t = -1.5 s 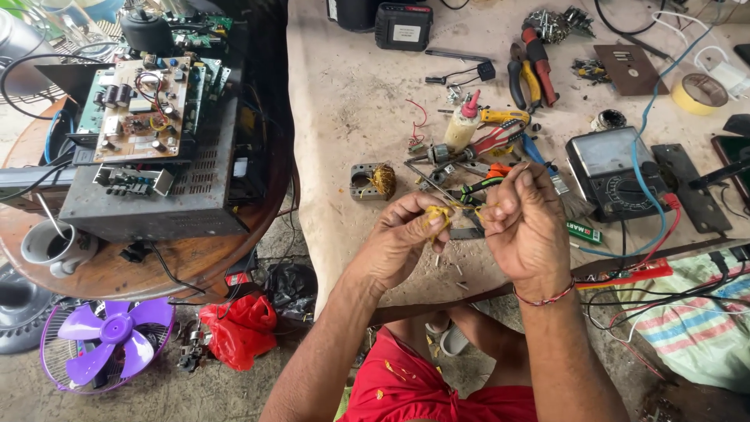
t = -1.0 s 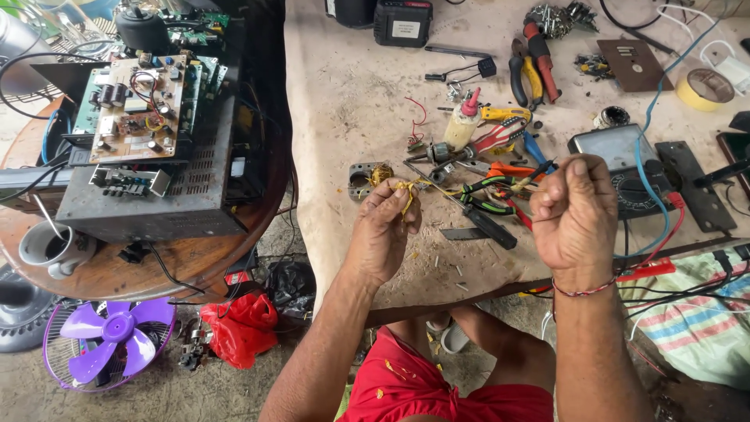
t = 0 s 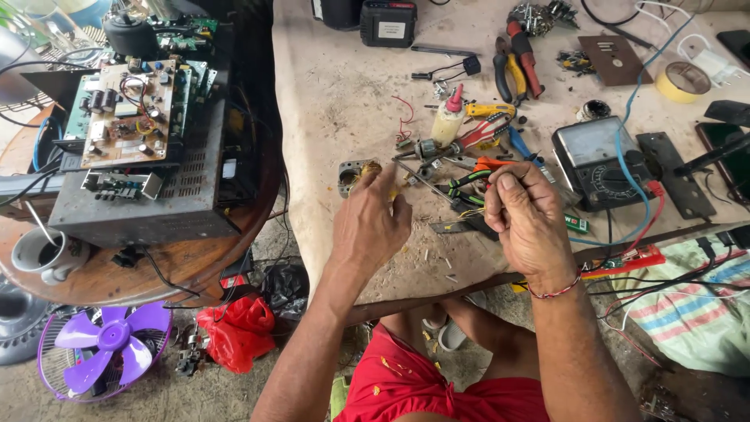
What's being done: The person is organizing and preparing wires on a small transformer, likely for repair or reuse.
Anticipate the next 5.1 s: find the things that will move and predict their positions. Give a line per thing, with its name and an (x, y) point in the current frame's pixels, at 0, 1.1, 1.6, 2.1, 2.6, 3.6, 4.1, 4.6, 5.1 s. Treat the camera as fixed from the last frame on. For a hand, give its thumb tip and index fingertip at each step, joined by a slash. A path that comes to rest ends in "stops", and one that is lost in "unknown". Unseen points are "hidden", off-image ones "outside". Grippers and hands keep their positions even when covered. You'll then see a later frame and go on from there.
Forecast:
strip of yellow insulating tape with fine wire: (395, 196) (387, 211) stops
left hand: (397, 203)/(393, 164) (481, 208)/(485, 207) (461, 218)/(473, 195) (482, 217)/(487, 208) (440, 206)/(450, 208) (417, 206)/(431, 206) (383, 198)/(392, 192) (364, 211)/(354, 153) (366, 205)/(344, 154)
right hand: (504, 176)/(493, 180) (496, 179)/(487, 183) (509, 177)/(498, 176) (514, 184)/(500, 182) (541, 173)/(531, 173) (543, 172)/(531, 176) (527, 125)/(512, 130) (396, 72)/(359, 68) (387, 70)/(379, 59)

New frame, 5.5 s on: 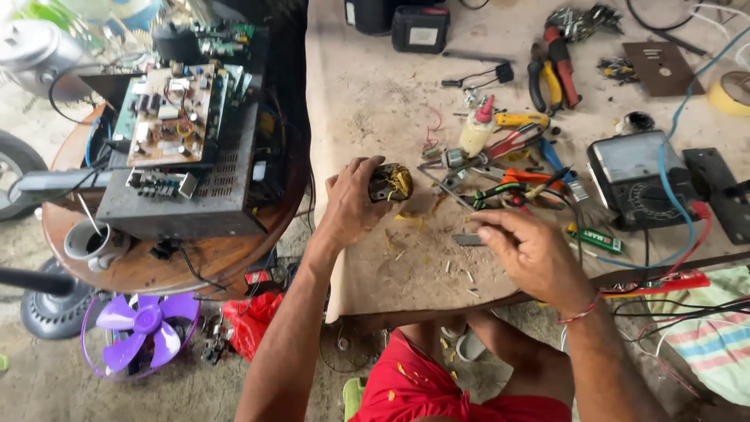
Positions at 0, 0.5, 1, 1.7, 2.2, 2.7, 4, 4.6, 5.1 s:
small metal transformer core with yellow-wrapped coil: (390, 183) (395, 167) (391, 191) stops
strip of yellow insulating tape with fine wire: (410, 218) (412, 220) (494, 215) (498, 238) (499, 238) (500, 249) (491, 250) (495, 248) (493, 261)
left hand: (392, 208)/(382, 157) (410, 191)/(377, 141) (374, 235)/(367, 163) (485, 244)/(490, 245) (495, 253)/(496, 257) (499, 264)/(496, 261) (487, 262)/(483, 255) (492, 270)/(497, 268) (485, 274)/(489, 271)
right hand: (480, 227)/(469, 212) (423, 222)/(422, 221) (502, 228)/(504, 203) (512, 259)/(508, 230) (517, 261)/(513, 231) (515, 258)/(511, 234) (507, 262)/(497, 253) (515, 267)/(497, 257) (502, 273)/(495, 258)

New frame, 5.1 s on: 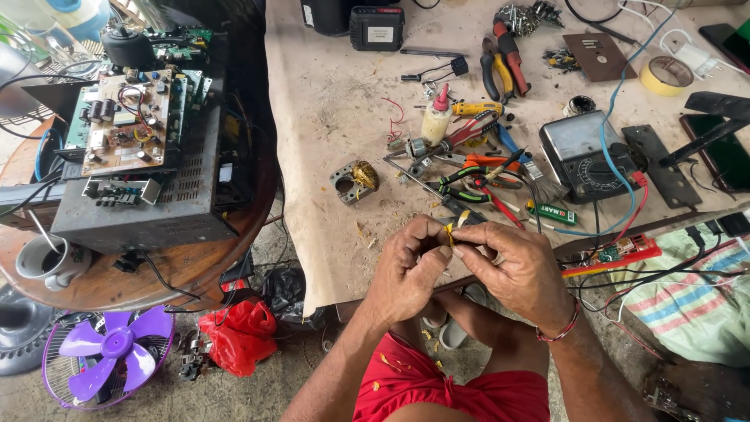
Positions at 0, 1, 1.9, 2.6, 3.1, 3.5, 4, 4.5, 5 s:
strip of yellow insulating tape with fine wire: (450, 233) (436, 216) (404, 214) (376, 194) (365, 174) (329, 167) (421, 222) (414, 206) (412, 189)
left hand: (444, 246)/(448, 244) (415, 228)/(425, 235) (381, 227)/(396, 224) (354, 205)/(371, 205) (348, 180)/(352, 182) (311, 178)/(319, 187) (402, 232)/(403, 227) (399, 213)/(395, 218) (394, 197)/(381, 222)
right hand: (460, 245)/(452, 231) (500, 210)/(492, 212) (531, 173)/(529, 171) (475, 210)/(469, 199) (463, 208)/(452, 221) (531, 131)/(516, 142) (384, 39)/(386, 47) (397, 32)/(390, 29) (494, 209)/(498, 162)

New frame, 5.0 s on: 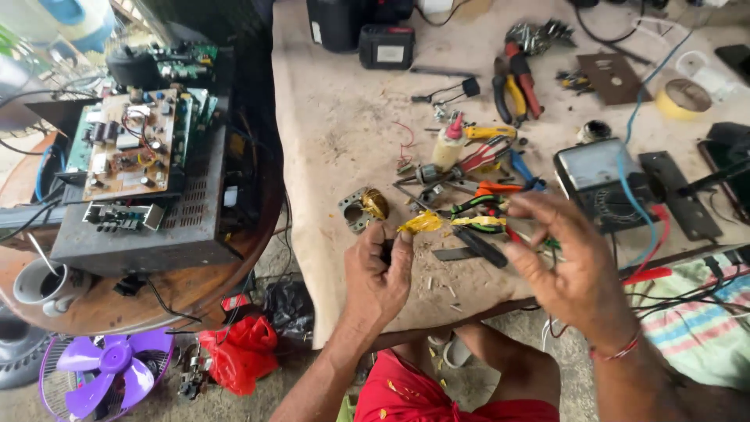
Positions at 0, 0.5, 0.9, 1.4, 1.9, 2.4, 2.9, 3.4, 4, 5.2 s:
strip of yellow insulating tape with fine wire: (422, 223) (445, 240) (476, 261) (491, 257) (483, 265) (436, 239) (406, 225) (450, 241) (436, 232) (455, 255)
left hand: (404, 233)/(389, 258) (426, 258)/(423, 260) (476, 272)/(476, 250) (486, 257)/(482, 252) (498, 269)/(493, 264) (464, 239)/(457, 236) (419, 224)/(422, 222) (440, 247)/(437, 226) (423, 247)/(422, 222) (451, 272)/(454, 264)
right hand: (510, 245)/(515, 197) (495, 243)/(490, 234) (499, 258)/(497, 254) (533, 267)/(507, 263) (505, 272)/(502, 264) (525, 290)/(520, 292) (498, 249)/(495, 233) (471, 237)/(456, 228) (430, 333)/(410, 303) (472, 262)/(453, 260)

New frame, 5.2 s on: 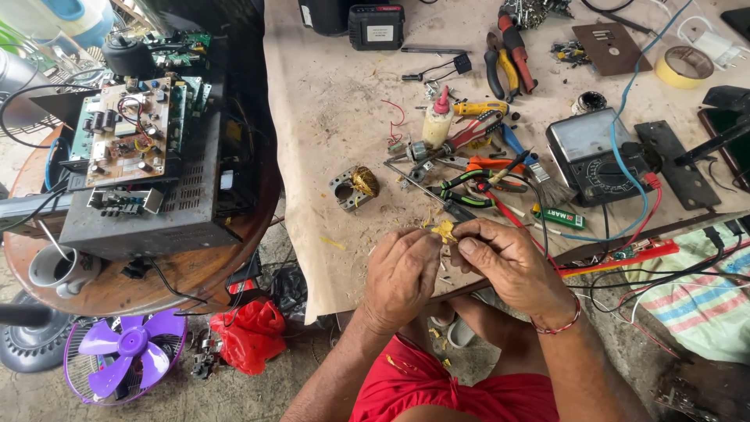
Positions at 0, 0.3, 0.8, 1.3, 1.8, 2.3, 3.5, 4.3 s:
strip of yellow insulating tape with fine wire: (444, 231) (441, 226) (455, 238) (445, 229) (471, 218) (468, 232) (478, 235) (437, 220)
left hand: (439, 246)/(440, 238) (440, 244)/(448, 241) (450, 244)/(453, 230) (418, 226)/(434, 228) (417, 222)/(423, 216) (447, 219)/(468, 210) (468, 255)/(471, 243) (404, 223)/(419, 215)
right hand: (461, 239)/(444, 238) (467, 239)/(448, 241) (468, 243)/(456, 246) (467, 237)/(457, 246) (500, 221)/(486, 232) (494, 247)/(484, 245) (481, 249)/(471, 247) (494, 247)/(483, 254)

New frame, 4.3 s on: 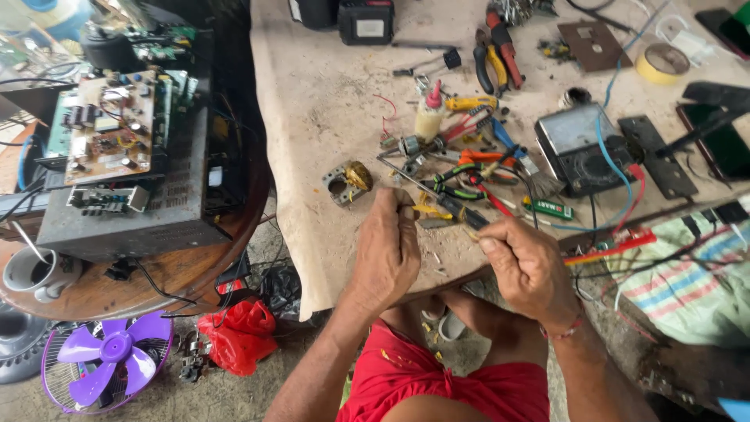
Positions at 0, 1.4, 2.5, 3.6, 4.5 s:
strip of yellow insulating tape with fine wire: (431, 211) (443, 207) (435, 217) (409, 226) (408, 232)
left hand: (398, 215)/(413, 207) (431, 198)/(437, 190) (429, 217)/(434, 207) (432, 216)/(439, 205) (443, 224)/(445, 212)
right hand: (488, 237)/(477, 244) (486, 194)/(460, 184) (448, 211)/(443, 216) (470, 214)/(466, 208) (454, 226)/(448, 222)

